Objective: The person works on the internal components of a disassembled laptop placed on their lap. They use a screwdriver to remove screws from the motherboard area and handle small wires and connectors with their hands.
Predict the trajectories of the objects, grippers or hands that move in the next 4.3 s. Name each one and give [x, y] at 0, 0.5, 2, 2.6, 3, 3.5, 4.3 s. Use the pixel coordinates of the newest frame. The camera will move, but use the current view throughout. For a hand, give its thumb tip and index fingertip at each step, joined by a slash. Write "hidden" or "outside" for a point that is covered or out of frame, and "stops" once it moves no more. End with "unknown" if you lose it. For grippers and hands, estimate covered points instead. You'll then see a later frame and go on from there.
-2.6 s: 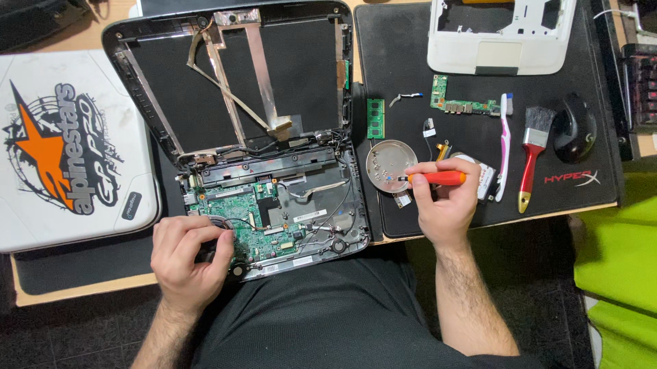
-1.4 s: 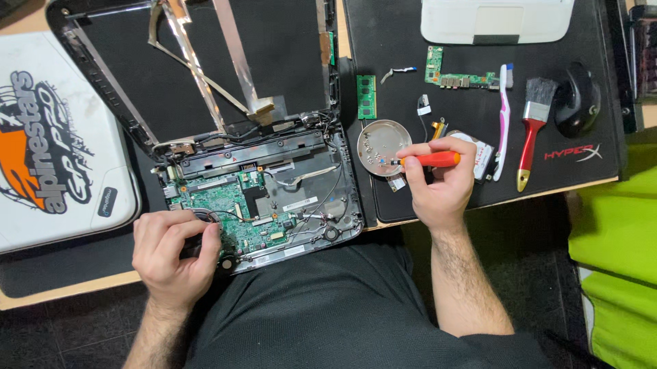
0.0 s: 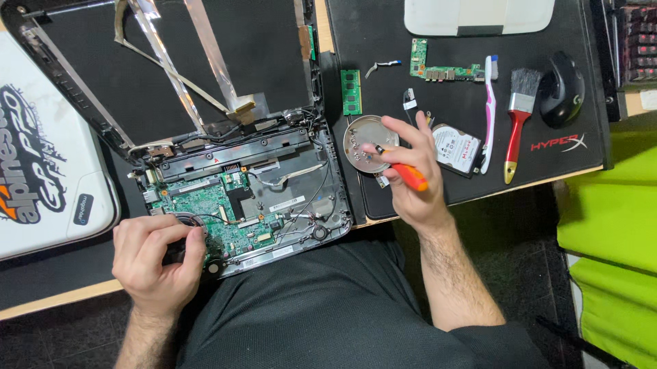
right hand: [389, 171]/[384, 157] [378, 166]/[369, 161] [382, 165]/[372, 155] [379, 172]/[372, 161] [379, 171]/[371, 158] [394, 162]/[386, 147] [391, 174]/[382, 160]

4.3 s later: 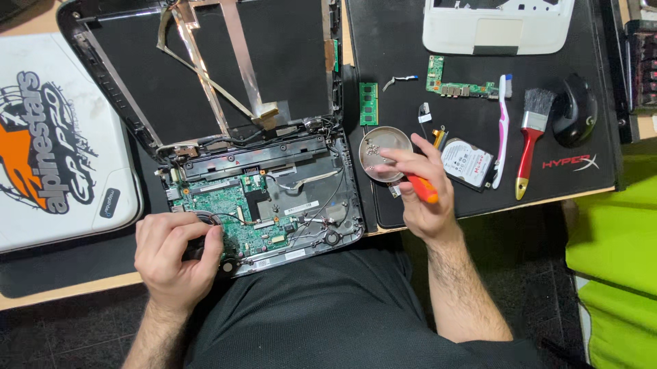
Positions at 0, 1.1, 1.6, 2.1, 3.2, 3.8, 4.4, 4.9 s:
red and orange screwdriver: [419, 186] [414, 174] [421, 170] [401, 191] [352, 195] [354, 194] [352, 194] [345, 207]
left hand: [216, 222]/[209, 233] [216, 221]/[208, 232] [215, 222]/[209, 232] [228, 239]/[219, 244] [295, 209]/[291, 208] [289, 202]/[285, 201] [285, 209]/[281, 200] [298, 216]/[286, 212]
right hand: [406, 183]/[398, 169] [399, 171]/[411, 162] [408, 166]/[420, 158] [400, 197]/[415, 179] [341, 198]/[362, 180] [344, 196]/[366, 180] [339, 196]/[362, 181] [331, 208]/[353, 197]

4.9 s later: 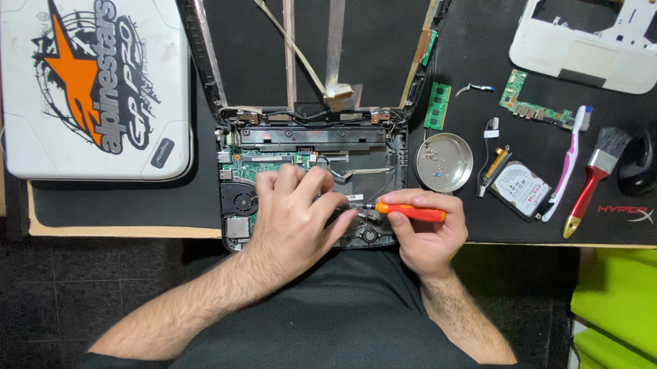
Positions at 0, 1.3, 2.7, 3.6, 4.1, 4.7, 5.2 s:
red and orange screwdriver: [402, 211] [394, 222] [398, 221] [401, 219] [348, 233] [337, 235] [333, 235]
left hand: [351, 209]/[340, 203] [341, 211]/[340, 209] [342, 210]/[341, 210] [309, 214]/[307, 211] [286, 250]/[285, 241] [298, 246]/[293, 240] [298, 243]/[295, 237]
right hand: [387, 209]/[413, 203] [379, 223]/[401, 217] [387, 222]/[409, 216] [392, 221]/[413, 213] [331, 239]/[351, 226] [319, 234]/[335, 225] [313, 236]/[329, 227]

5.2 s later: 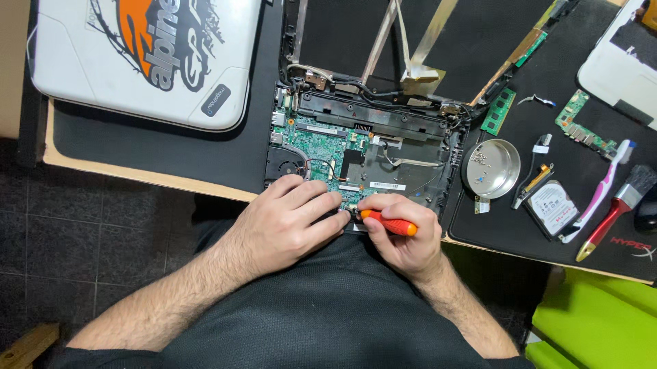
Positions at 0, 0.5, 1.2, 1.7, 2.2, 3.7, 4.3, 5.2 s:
red and orange screwdriver: [385, 221] [380, 219] [365, 218] [363, 221] [370, 226] [369, 225] [373, 220] [367, 217]
right hand: [363, 218]/[383, 213] [358, 213]/[368, 197] [349, 222]/[361, 222] [360, 223]/[373, 222] [356, 226]/[382, 235] [358, 226]/[382, 233] [359, 222]/[383, 227] [356, 223]/[373, 222]

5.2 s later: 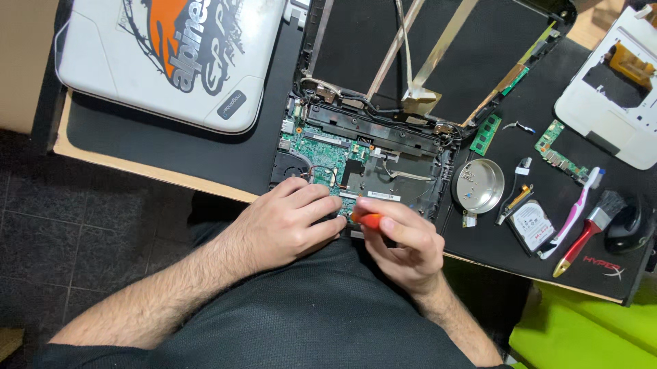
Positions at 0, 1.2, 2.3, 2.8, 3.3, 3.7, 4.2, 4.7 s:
red and orange screwdriver: [369, 219] [368, 222] [358, 218] stops
right hand: [357, 226]/[374, 224] [350, 230]/[378, 230] [350, 238]/[364, 220] [364, 224]/[357, 218] [362, 231]/[353, 223] [357, 226]/[355, 223] [377, 226]/[380, 232] [375, 222]/[383, 240]

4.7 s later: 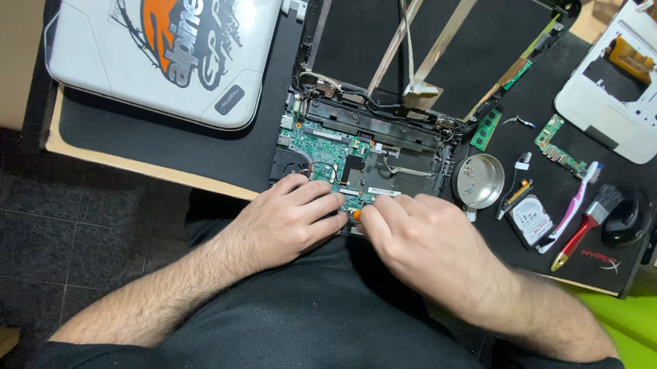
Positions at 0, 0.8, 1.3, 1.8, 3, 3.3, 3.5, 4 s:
red and orange screwdriver: [358, 215] [363, 215] [364, 216] [365, 216] [362, 211] [390, 209] [410, 207] [466, 203]
right hand: [378, 218]/[386, 236] [353, 226]/[391, 229] [359, 228]/[393, 226] [372, 221]/[388, 219] [357, 218]/[387, 221] [374, 223]/[378, 233] [371, 224]/[374, 232] [447, 205]/[458, 194]

